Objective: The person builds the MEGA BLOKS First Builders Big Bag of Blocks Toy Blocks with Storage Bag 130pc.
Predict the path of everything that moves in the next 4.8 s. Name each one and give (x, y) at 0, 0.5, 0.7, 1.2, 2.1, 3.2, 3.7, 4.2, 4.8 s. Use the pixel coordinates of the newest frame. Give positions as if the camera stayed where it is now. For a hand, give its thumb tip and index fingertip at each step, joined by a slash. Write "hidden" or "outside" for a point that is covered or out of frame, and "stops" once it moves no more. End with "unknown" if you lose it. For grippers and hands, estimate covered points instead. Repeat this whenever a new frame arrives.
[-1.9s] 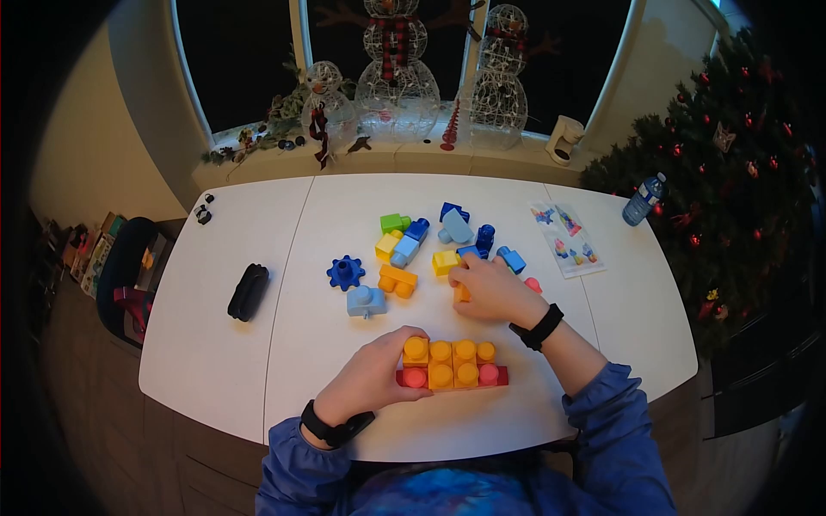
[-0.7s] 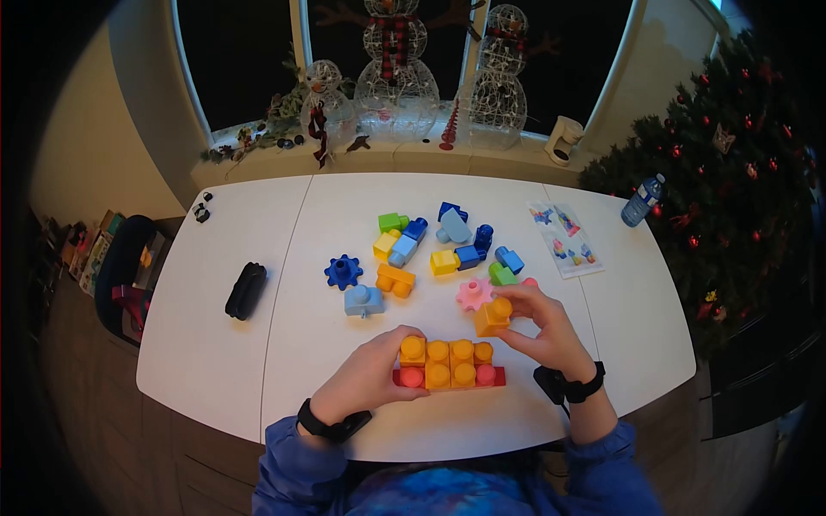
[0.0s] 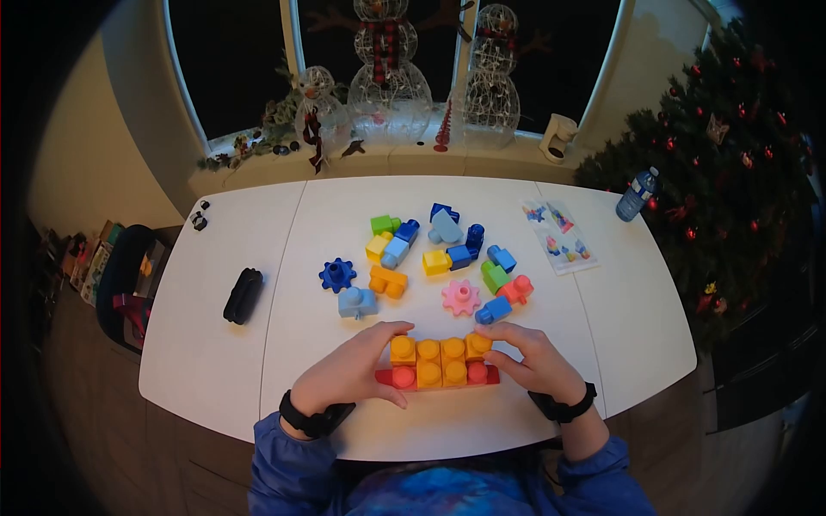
orange two-stud block: (388, 281) (397, 286) (396, 291) (442, 330) (439, 346) stops
left hand: (408, 399)/(411, 329) (387, 293)/(390, 273) (386, 297)/(389, 277) (436, 343)/(438, 310) (421, 358)/(422, 334) (400, 358)/(413, 318) (407, 388)/(414, 317) (414, 380)/(413, 315) (412, 361)/(403, 312)
right hand: (484, 359)/(475, 328) (484, 358)/(475, 329) (483, 358)/(474, 330) (460, 349)/(452, 310) (455, 362)/(446, 332) (480, 350)/(479, 330) (470, 365)/(478, 329) (461, 376)/(478, 328) (465, 368)/(478, 328)

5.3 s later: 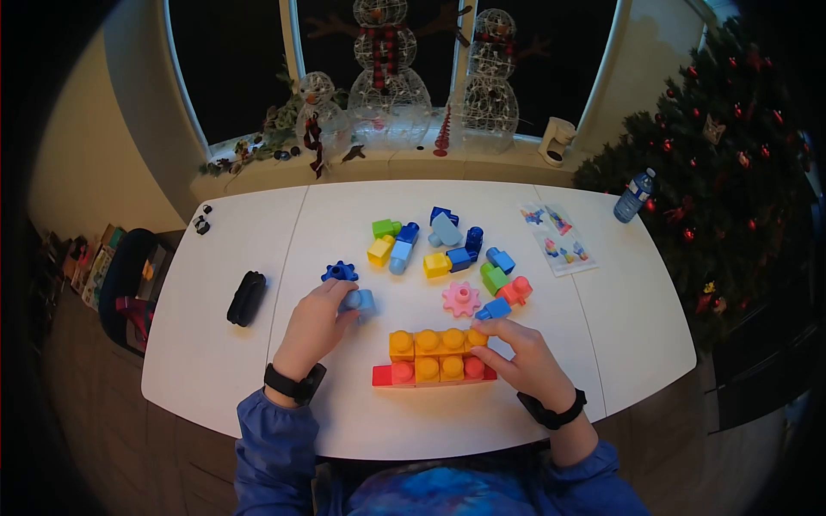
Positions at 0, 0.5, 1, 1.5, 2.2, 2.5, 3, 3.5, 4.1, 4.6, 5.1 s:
light blue block with axle peg: (359, 302) (415, 364) stops
coral pink block with axle peg: (515, 292) (515, 292) (515, 292) (518, 288) (460, 363) stops
yellow single-stud block: (381, 250) (381, 250) (381, 250) (381, 250) (381, 250) (381, 250) (381, 250) (387, 246) (384, 316) (400, 336) (400, 337)
left hand: (354, 314)/(353, 285) (407, 386)/(408, 359) (408, 387)/(413, 359) (402, 384)/(413, 363) (403, 385)/(414, 362) (402, 385)/(415, 361) (380, 263)/(373, 254) (382, 255)/(380, 238) (371, 340)/(377, 304) (384, 358)/(392, 325) (413, 376)/(403, 316)
right hand: (475, 352)/(478, 328) (474, 353)/(476, 329) (497, 327)/(496, 303) (530, 290)/(527, 274) (469, 375)/(470, 356) stops

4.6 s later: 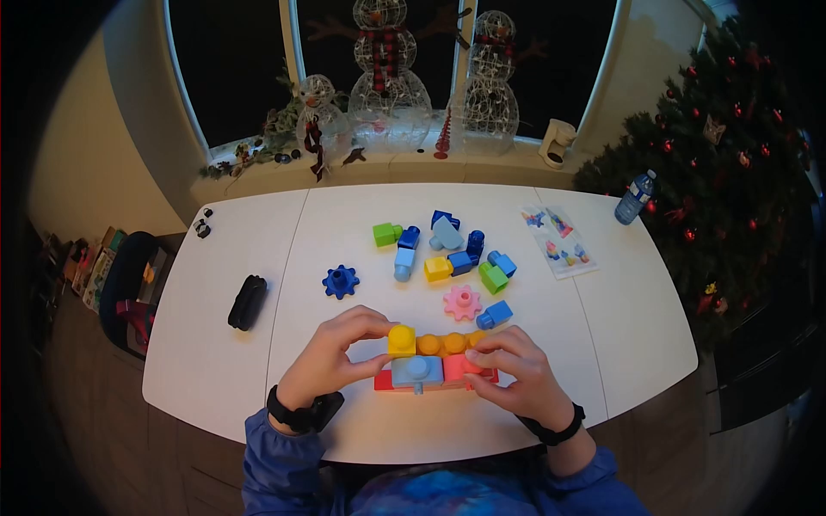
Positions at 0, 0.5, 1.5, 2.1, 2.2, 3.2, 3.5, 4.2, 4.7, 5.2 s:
yellow single-stud block: (438, 268) (438, 268) (438, 268) (438, 268) (438, 268) (438, 268) (438, 268) (437, 267) (443, 261) (488, 329)
dark blue single-stud block: (461, 262) (461, 262) (465, 270) (429, 339) stops
dark blue single-stud block: (475, 244) (475, 244) (475, 244) (475, 244) (475, 244) (472, 302) (455, 336) stops
left hand: (386, 362)/(393, 329) (415, 381)/(404, 321) (419, 387)/(405, 321) stops
right hand: (469, 378)/(471, 360) (474, 378)/(474, 360) (480, 276)/(478, 253) (445, 349)/(442, 335) (450, 335)/(447, 322) (489, 305)/(481, 279) (466, 351)/(464, 332) (450, 269)/(442, 253) (457, 266)/(449, 251) (500, 332)/(500, 311)

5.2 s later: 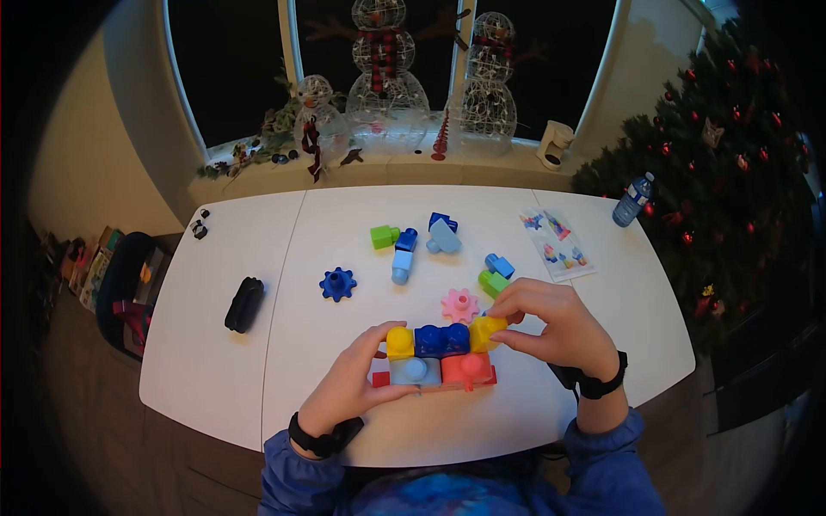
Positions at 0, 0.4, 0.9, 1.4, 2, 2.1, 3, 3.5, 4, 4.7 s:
green single-stud block: (385, 236) (385, 236) (385, 236) (389, 234) (386, 243) (382, 270) (398, 332) stops
left hand: (415, 393)/(401, 323) (415, 389)/(403, 322) (409, 388)/(408, 324) (385, 240)/(386, 228) (380, 263)/(380, 229) (375, 296)/(374, 252) (401, 361)/(386, 307) (424, 376)/(399, 312) stops
right hand: (498, 336)/(498, 316) (485, 351)/(488, 332) (482, 350)/(482, 328) (482, 352)/(485, 330) (482, 352)/(484, 329) (481, 351)/(485, 328) (494, 335)/(492, 315) (492, 287)/(494, 273) (491, 292)/(492, 276) (420, 248)/(407, 243)

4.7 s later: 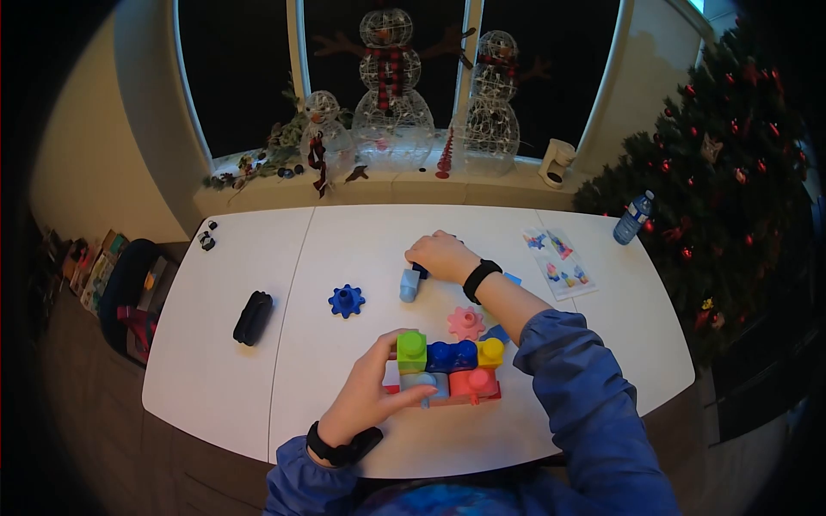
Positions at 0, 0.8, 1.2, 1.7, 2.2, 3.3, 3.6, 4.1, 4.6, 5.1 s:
dark blue single-stud block: (419, 268) (443, 348) stops
dark blue single-stud block: (451, 242) (451, 242) (451, 242) (447, 238) (447, 238) (467, 347) (468, 347) (468, 339) stops
green single-stud block: hidden hidden (494, 304) (494, 304) (494, 304) (494, 304) (494, 304) (494, 304) (492, 308) (494, 287)
right hand: (427, 267)/(415, 262) (443, 368)/(431, 335) (449, 322)/(438, 303) (459, 247)/(451, 231) (452, 246)/(450, 231) (474, 358)/(474, 337) (475, 357)/(473, 336) (508, 290)/(507, 275) (483, 298)/(480, 286) (490, 299)/(488, 266)

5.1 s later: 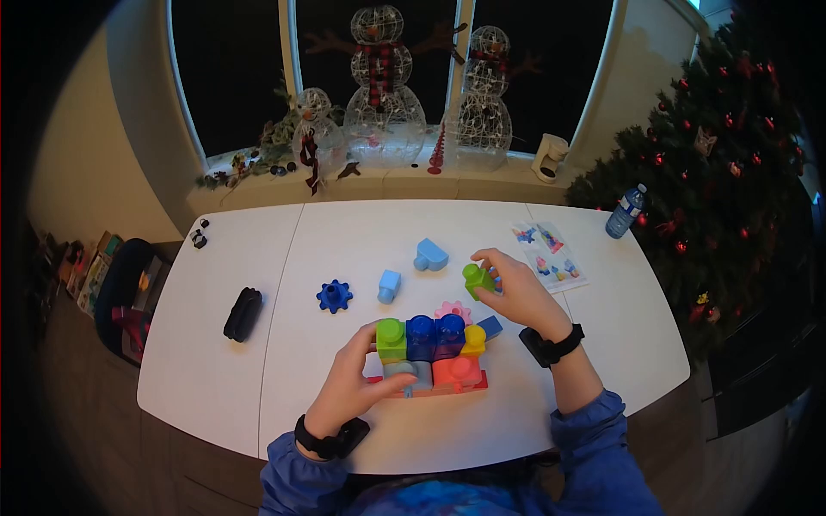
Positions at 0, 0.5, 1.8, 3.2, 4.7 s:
green single-stud block: (479, 280) (479, 330) stops
medium blue single-stud block: (490, 328) (490, 328) (490, 328) (423, 320) (422, 320)
medium blue single-stud block: (493, 279) (492, 279) (492, 279) (492, 279) (455, 318)
left hand: (413, 379)/(393, 325) (413, 378)/(394, 326) (406, 361)/(390, 320) (419, 374)/(397, 325) (418, 374)/(398, 325)
right hand: (477, 292)/(473, 259) (477, 347)/(478, 314) (476, 350)/(477, 314) (428, 346)/(424, 302) (467, 338)/(451, 298)

